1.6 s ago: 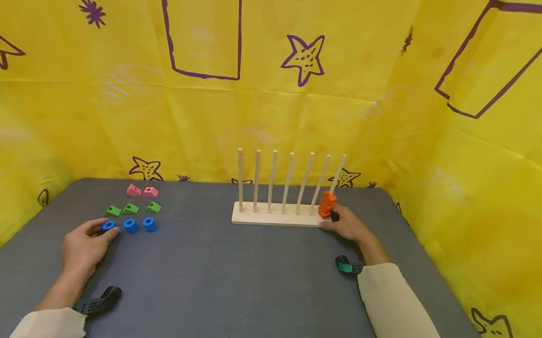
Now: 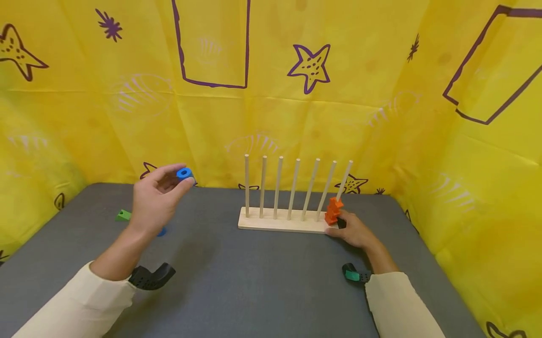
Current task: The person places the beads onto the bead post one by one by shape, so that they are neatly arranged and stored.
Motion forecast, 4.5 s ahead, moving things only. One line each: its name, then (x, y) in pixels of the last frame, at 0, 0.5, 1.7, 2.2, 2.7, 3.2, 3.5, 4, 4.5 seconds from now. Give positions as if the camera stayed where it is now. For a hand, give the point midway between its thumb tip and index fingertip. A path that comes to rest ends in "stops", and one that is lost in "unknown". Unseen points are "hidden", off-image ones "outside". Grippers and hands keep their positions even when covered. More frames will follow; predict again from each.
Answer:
blue cylindrical bead: (185, 174) (225, 168) (310, 145) (317, 151) (318, 159) (315, 169) (313, 175) (308, 192) (305, 205)
left hand: (184, 174) (225, 169) (314, 145) (321, 151) (320, 160) (314, 168) (312, 177) (308, 194) (304, 207)

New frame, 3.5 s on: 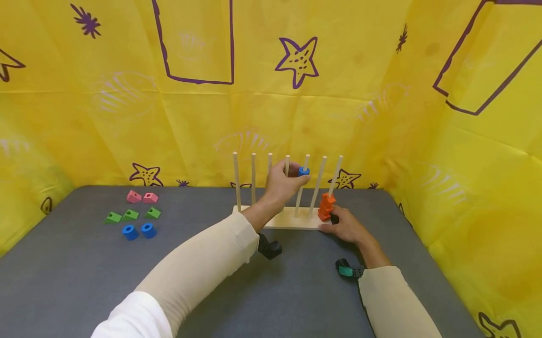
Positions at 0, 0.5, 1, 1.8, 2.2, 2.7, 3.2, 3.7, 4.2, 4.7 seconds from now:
blue cylindrical bead: (304, 172) (300, 189) (298, 202) (296, 211) stops
left hand: (303, 173) (299, 191) (296, 204) (294, 211) (292, 208) (285, 203) (259, 202) (216, 205) (171, 208) (119, 204)

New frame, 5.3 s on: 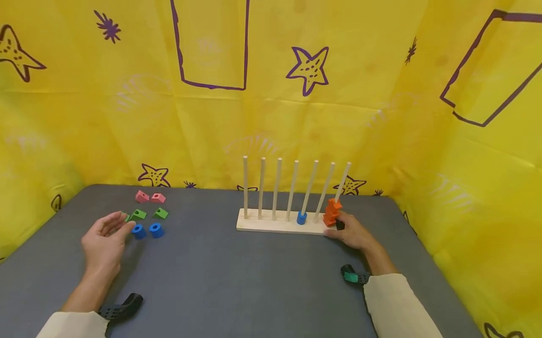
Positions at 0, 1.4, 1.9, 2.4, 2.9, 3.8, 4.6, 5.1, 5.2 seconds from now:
blue cylindrical bead: (139, 231) (131, 225) (143, 215) (161, 198) (184, 184) (246, 157) (296, 143) (313, 148) (313, 151)
left hand: (123, 216) (129, 223) (141, 212) (161, 196) (184, 183) (248, 155) (298, 141) (315, 147) (316, 149)

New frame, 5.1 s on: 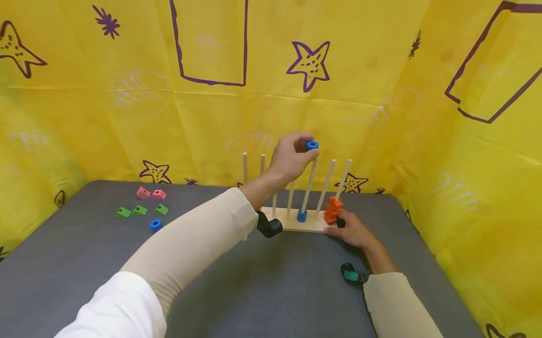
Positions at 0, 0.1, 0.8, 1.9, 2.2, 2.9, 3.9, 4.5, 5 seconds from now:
blue cylindrical bead: (313, 146) (313, 148) (317, 155) (309, 181) (306, 193) (304, 204) (303, 208) stops
left hand: (315, 144) (316, 146) (320, 155) (309, 182) (307, 193) (303, 203) (257, 195) (191, 190) (155, 196)

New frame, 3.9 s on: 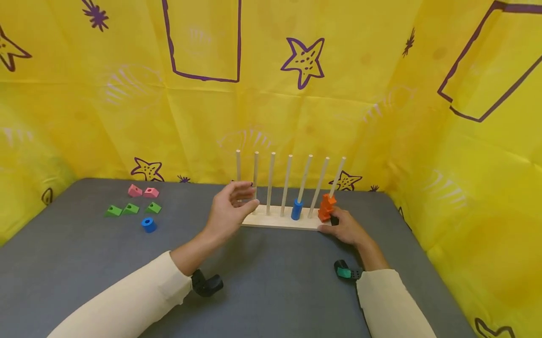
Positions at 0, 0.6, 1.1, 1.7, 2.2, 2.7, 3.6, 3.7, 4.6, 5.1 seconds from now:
blue cylindrical bead: (149, 224) (149, 224) (149, 224) (149, 224) (147, 223) (146, 221) (186, 193) (192, 188) (261, 158) (292, 147)
left hand: (251, 193) (184, 188) (146, 194) (129, 212) (142, 220) (144, 221) (185, 193) (191, 188) (263, 155) (294, 145)

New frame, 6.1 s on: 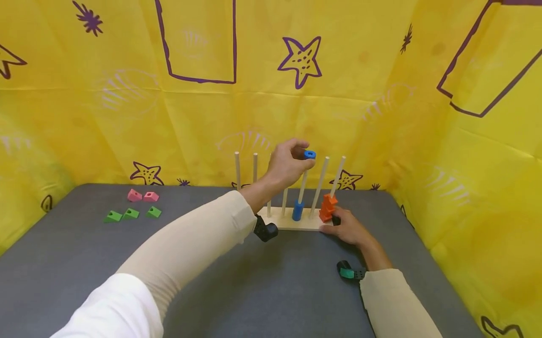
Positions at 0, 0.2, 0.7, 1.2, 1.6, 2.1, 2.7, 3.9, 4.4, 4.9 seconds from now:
blue cylindrical bead: (310, 155) (309, 158) (306, 171) (303, 185) (302, 191) (301, 195) stops
left hand: (311, 153) (308, 152) (303, 165) (302, 180) (300, 187) (299, 191) (289, 194) (134, 187) (94, 195) (94, 215)

